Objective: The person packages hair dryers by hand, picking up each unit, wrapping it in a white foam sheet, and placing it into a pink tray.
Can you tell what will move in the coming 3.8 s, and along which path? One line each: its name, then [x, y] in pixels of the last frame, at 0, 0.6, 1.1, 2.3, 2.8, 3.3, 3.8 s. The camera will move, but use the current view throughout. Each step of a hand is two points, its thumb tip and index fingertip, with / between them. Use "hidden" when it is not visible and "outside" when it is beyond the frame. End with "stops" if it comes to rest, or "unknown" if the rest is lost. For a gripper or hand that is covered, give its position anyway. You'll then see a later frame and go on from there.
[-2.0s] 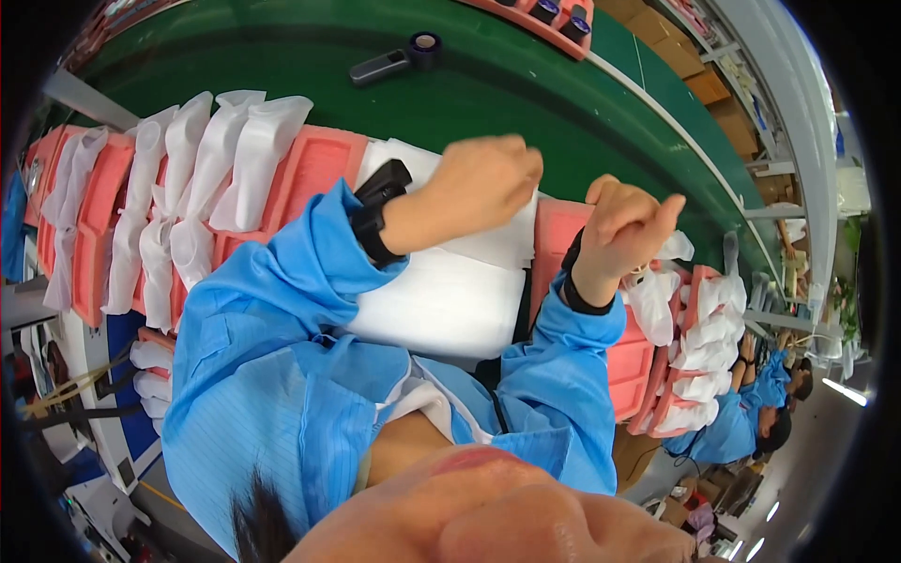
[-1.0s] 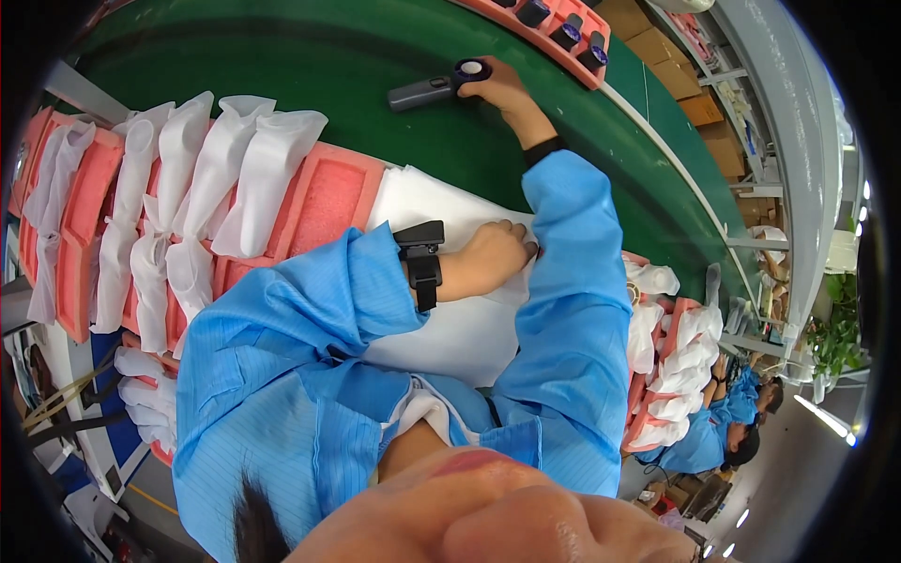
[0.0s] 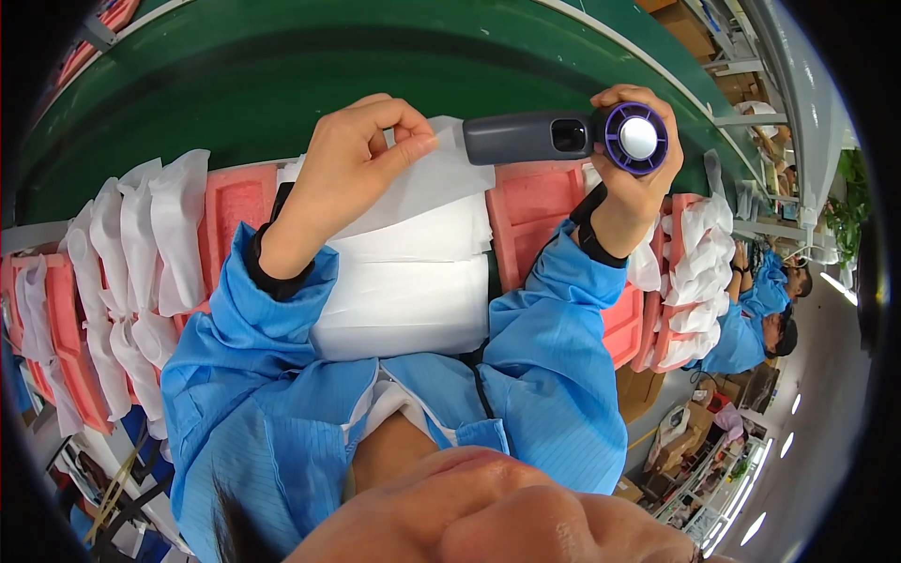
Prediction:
gray hair dryer with purple ring: [569, 137] [478, 130] [420, 136] [419, 126] [439, 109] [438, 110] [447, 100]
white foam sleeve: [415, 176] [411, 120] [392, 108] [412, 101] [440, 83] [441, 93] [448, 87]
left hand: [428, 145]/[421, 143] [382, 91]/[389, 86] [403, 106]/[401, 75] [419, 134]/[435, 100] [433, 135]/[432, 103] [439, 131]/[409, 101] [437, 134]/[415, 126]
right hand: [600, 153]/[619, 93] [496, 141]/[510, 88] [438, 146]/[432, 81] [447, 128]/[447, 86] [434, 129]/[441, 94] [451, 123]/[477, 95] [444, 120]/[477, 87]

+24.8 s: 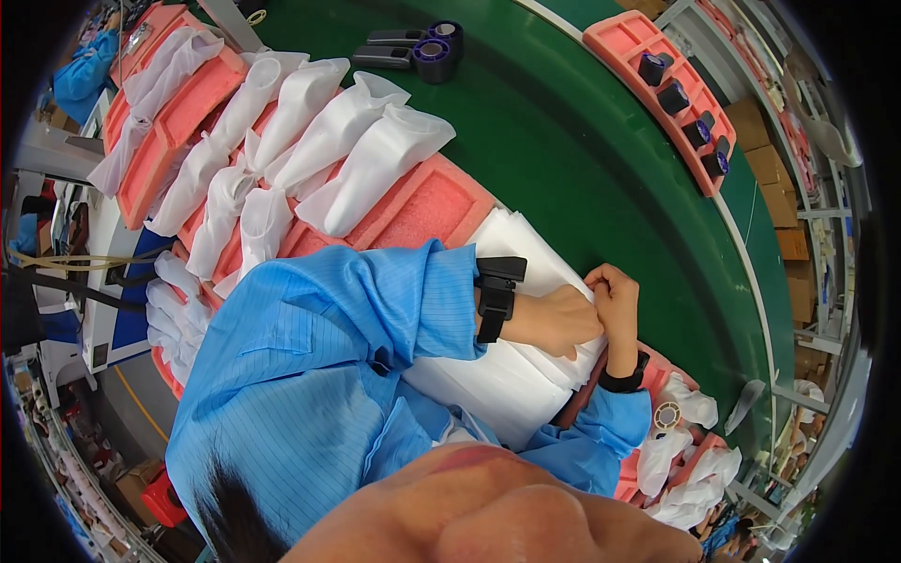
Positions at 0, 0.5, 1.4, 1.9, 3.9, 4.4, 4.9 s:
gray hair dryer with purple ring: [405, 58] [405, 58] [405, 58] [437, 76] [668, 293] [662, 299] [653, 290]
white foam sleeve: [534, 277] [534, 277] [534, 277] [534, 277] [621, 253] [636, 251] [619, 259]
left hand: [573, 349]/[568, 334] [581, 346]/[572, 332] [578, 358]/[574, 334] [571, 333]/[571, 321] [631, 231]/[641, 235] [620, 299]/[655, 288] [619, 280]/[660, 258]

